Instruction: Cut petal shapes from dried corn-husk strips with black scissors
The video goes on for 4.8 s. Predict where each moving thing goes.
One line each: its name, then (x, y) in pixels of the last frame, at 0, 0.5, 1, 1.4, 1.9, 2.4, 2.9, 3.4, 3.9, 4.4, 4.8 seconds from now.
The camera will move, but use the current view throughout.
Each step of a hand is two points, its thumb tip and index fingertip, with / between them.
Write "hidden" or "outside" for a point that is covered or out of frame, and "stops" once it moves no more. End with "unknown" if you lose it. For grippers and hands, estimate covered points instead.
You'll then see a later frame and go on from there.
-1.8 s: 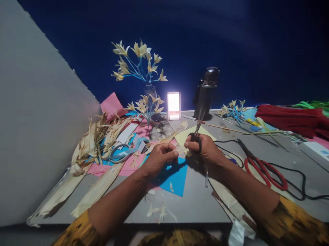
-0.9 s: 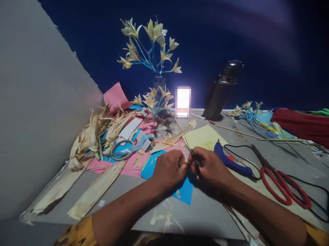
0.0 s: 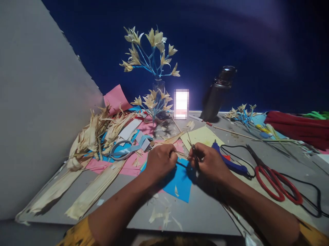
black scissors: (194, 150) (197, 142) (200, 143) (199, 145) (200, 145) (201, 144) (201, 146) (200, 142) (200, 142) (203, 140) (202, 143)
small corn-husk strip: (183, 155) (187, 156) (183, 155) (180, 156) (181, 156) (181, 157) (181, 162) (180, 154) (181, 153) (182, 149) (181, 153)
left hand: (174, 155)/(177, 157) (178, 150)/(183, 152) (184, 151)/(183, 156) (188, 163)/(182, 162) (186, 159)/(183, 162) (176, 145)/(177, 151) (181, 162)/(172, 163) (183, 158)/(182, 162) (179, 149)/(180, 154) (174, 143)/(175, 150) (177, 150)/(174, 156)
right hand: (192, 161)/(192, 160) (190, 153)/(191, 154) (188, 159)/(191, 154) (185, 165)/(190, 158) (185, 161)/(190, 156) (188, 161)/(192, 155) (187, 165)/(193, 159) (186, 160)/(192, 155) (187, 158)/(192, 154) (189, 154)/(194, 150) (189, 160)/(194, 153)

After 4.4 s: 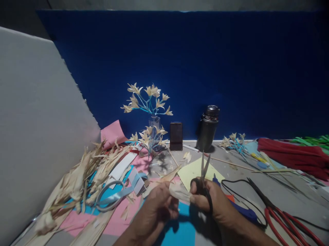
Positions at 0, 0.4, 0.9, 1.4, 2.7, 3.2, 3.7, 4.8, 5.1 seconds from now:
black scissors: (202, 180) (201, 184) (198, 185) (202, 184) (197, 187) (196, 188) (201, 179) (199, 183) (198, 184)
small corn-husk strip: (180, 193) (179, 200) (179, 200) (181, 197) (186, 210) (187, 212) (195, 195) (187, 197) (189, 200)
left hand: (171, 188)/(173, 194) (175, 197)/(172, 204) (182, 198)/(184, 202) (172, 189)/(171, 196) (187, 205)/(181, 210) (189, 208)/(181, 213) (176, 230)/(167, 229) (190, 208)/(185, 209) (189, 207)/(183, 208)
right hand: (188, 201)/(194, 193) (190, 209)/(194, 198) (184, 209)/(189, 199) (186, 208)/(193, 200) (186, 209)/(190, 199) (188, 212)/(188, 202) (193, 195)/(195, 190) (186, 201)/(191, 195) (186, 203)/(189, 195)

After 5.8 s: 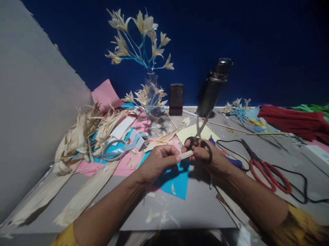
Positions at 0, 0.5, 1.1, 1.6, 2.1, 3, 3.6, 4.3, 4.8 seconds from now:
black scissors: (198, 137) (206, 131) (204, 138) (205, 133) (201, 138) (187, 148) (182, 159) stops
small corn-husk strip: (185, 155) (183, 156) (179, 151) (176, 150) (180, 158) (173, 145) (169, 144) stops
left hand: (184, 158)/(178, 161) (183, 161)/(176, 163) (179, 151)/(178, 153) (178, 150)/(179, 154) (182, 157)/(178, 162) (169, 144)/(165, 145) (167, 142)/(162, 144) (167, 143)/(164, 142) (167, 143)/(164, 142)
right hand: (190, 151)/(188, 147) (197, 151)/(195, 148) (186, 153)/(190, 149) (193, 149)/(192, 148) (194, 158)/(194, 156) (183, 158)/(182, 163) (182, 175)/(178, 177) (180, 173)/(186, 179) (179, 176)/(188, 179)

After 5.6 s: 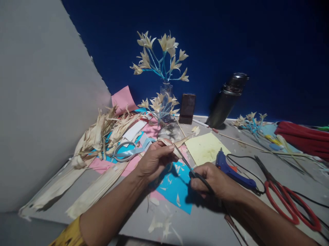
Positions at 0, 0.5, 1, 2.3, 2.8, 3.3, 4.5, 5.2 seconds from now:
black scissors: (192, 171) (193, 171) (210, 150) (205, 153) (210, 149) (207, 150) (187, 171) (188, 171)
small corn-husk strip: (175, 151) (175, 150) (186, 158) (194, 179) (190, 161) (190, 171) (180, 159) (178, 160)
left hand: (177, 149)/(170, 149) (176, 149)/(169, 149) (185, 159)/(179, 155) (187, 178)/(187, 182) (185, 156)/(181, 162) (193, 167)/(187, 167) (180, 152)/(175, 153) (177, 154)/(173, 154)
right hand: (191, 188)/(202, 195) (190, 188)/(205, 195) (191, 164)/(193, 157) (193, 165)/(196, 164) (196, 161)/(195, 158) (193, 162)/(194, 162) (180, 180)/(192, 196) (181, 184)/(195, 197)

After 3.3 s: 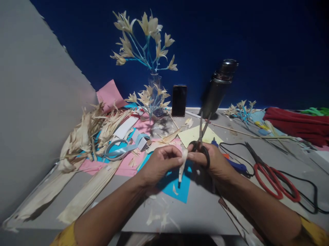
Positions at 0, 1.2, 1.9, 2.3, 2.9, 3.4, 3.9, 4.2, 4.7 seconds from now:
black scissors: (199, 141) (180, 164) (181, 164) (182, 164) (184, 161) (193, 150) (199, 144) (199, 139) (182, 160)
small corn-husk strip: (183, 164) (172, 153) (170, 154) (169, 154) (168, 157) (177, 155) (179, 154) (169, 138) (169, 140)
left hand: (185, 160)/(180, 160) (172, 146)/(167, 148) (169, 148)/(165, 149) (168, 149)/(164, 149) (168, 150)/(164, 150) (179, 153)/(174, 155) (178, 154)/(173, 155) (169, 145)/(164, 143) (170, 145)/(165, 144)
right hand: (186, 155)/(187, 155) (173, 174)/(186, 187) (175, 177)/(189, 187) (176, 178)/(191, 188) (177, 172)/(190, 183) (180, 166)/(184, 162) (187, 158)/(189, 154) (188, 147)/(189, 151) (176, 173)/(189, 175)

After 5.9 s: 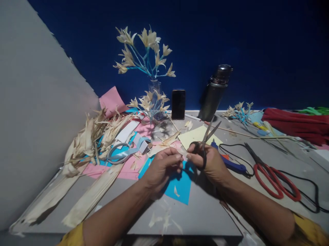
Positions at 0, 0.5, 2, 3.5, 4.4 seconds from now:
black scissors: (203, 143) (183, 164) (199, 145) (181, 162) (197, 147)
small corn-husk strip: (184, 155) (170, 146) (183, 156) (173, 148) (185, 161)
left hand: (181, 157)/(178, 158) (172, 148)/(167, 149) (181, 159)/(176, 158) (175, 150)/(171, 152) (188, 162)/(183, 165)
right hand: (185, 156)/(190, 153) (177, 173)/(190, 178) (184, 158)/(188, 154) (176, 174)/(187, 184) (184, 163)/(187, 157)

